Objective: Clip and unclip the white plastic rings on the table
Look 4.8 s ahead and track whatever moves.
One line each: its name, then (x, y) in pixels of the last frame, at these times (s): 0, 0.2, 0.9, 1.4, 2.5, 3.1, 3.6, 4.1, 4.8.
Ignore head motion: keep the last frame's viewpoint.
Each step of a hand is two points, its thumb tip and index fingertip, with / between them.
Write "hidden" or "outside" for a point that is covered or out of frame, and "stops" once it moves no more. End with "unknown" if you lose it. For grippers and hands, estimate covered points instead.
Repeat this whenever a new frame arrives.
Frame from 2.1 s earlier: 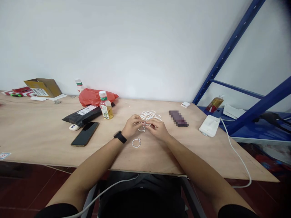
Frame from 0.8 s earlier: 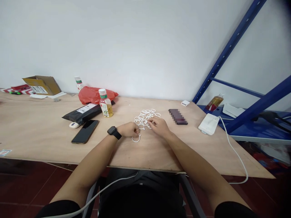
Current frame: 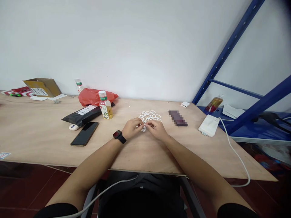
white plastic ring: hidden hidden hidden hidden (146, 121) (143, 127) (142, 127) (141, 129) (136, 132)
left hand: (145, 125)/(145, 127) (145, 124)/(145, 126) (147, 135)/(142, 118) (148, 125)/(146, 112) (144, 120)/(145, 120) (143, 124)/(144, 126) (141, 125)/(142, 126) (140, 126)/(142, 127) (138, 126)/(139, 128)
right hand: (146, 124)/(145, 125) (146, 124)/(145, 125) (148, 126)/(150, 113) (145, 119)/(145, 111) (150, 120)/(147, 123) (145, 124)/(145, 130) (144, 126)/(143, 131) (143, 127)/(143, 131) (152, 124)/(150, 122)

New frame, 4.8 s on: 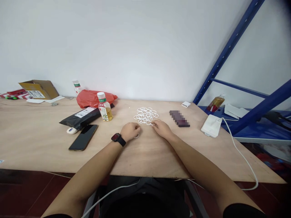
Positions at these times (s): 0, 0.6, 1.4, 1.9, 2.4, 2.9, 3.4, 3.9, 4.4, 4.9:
white plastic ring: (136, 134) hidden hidden hidden (128, 140) stops
white plastic ring: (153, 124) (147, 126) (142, 127) (142, 131) (136, 135) (136, 135) (136, 135) hidden hidden hidden
white plastic ring: hidden hidden hidden hidden hidden hidden hidden hidden (149, 124) (143, 126)
left hand: (139, 128)/(140, 130) (144, 126)/(146, 125) (139, 126)/(142, 127) (145, 136)/(141, 136) (139, 122)/(142, 119) (142, 125)/(144, 123) (139, 126)/(141, 127) (138, 129)/(142, 127) (141, 130)/(137, 133) (142, 124)/(144, 124)
right hand: (153, 126)/(151, 123) (148, 125)/(146, 124) (144, 129)/(143, 127) (151, 125)/(150, 124) (147, 128)/(144, 130) (144, 131)/(142, 133) (142, 133)/(142, 137) (148, 127)/(145, 122) (150, 126)/(148, 126) (144, 131)/(142, 132)

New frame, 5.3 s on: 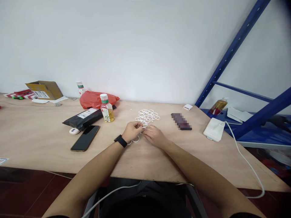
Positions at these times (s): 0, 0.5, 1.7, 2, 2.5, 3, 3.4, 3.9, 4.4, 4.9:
right hand: (144, 134)/(141, 134) (146, 130)/(144, 124) (145, 133)/(143, 133) (142, 137)/(140, 138) (150, 125)/(147, 120) (149, 125)/(147, 126) (144, 132)/(142, 134) stops

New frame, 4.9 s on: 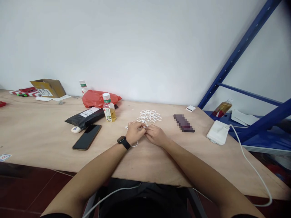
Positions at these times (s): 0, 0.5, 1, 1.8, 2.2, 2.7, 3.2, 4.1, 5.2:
left hand: (144, 128)/(147, 127) (141, 127)/(143, 129) (136, 123)/(141, 122) (143, 129)/(147, 125) (145, 127)/(145, 129) (147, 130)/(146, 134) (141, 128)/(144, 128) (146, 128)/(145, 131) (148, 130)/(147, 132)
right hand: (145, 133)/(143, 134) (144, 134)/(142, 135) (148, 130)/(145, 130) (149, 129)/(147, 129) (149, 128)/(145, 127) (152, 130)/(145, 129) (154, 126)/(149, 120) (148, 129)/(147, 125) (152, 129)/(147, 130)

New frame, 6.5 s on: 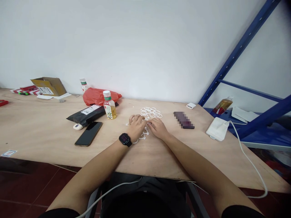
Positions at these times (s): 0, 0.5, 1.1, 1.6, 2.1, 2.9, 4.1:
right hand: (148, 123)/(145, 122) (149, 125)/(144, 124) (149, 125)/(144, 123) (156, 120)/(153, 113) (158, 120)/(155, 118) (149, 125)/(144, 123) (149, 125)/(144, 120)

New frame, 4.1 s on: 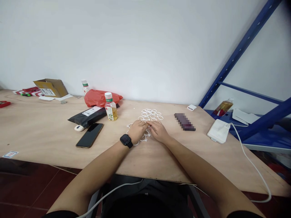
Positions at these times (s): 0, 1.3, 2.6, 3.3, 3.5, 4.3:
left hand: (147, 130)/(149, 126) (146, 124)/(148, 123) (142, 126)/(144, 128) (147, 127)/(150, 126) (146, 127)/(149, 126) (143, 129)/(148, 131)
right hand: (150, 127)/(145, 122) (151, 124)/(148, 122) (155, 125)/(152, 122) (150, 125)/(148, 127) (150, 125)/(147, 127) (160, 117)/(159, 111)

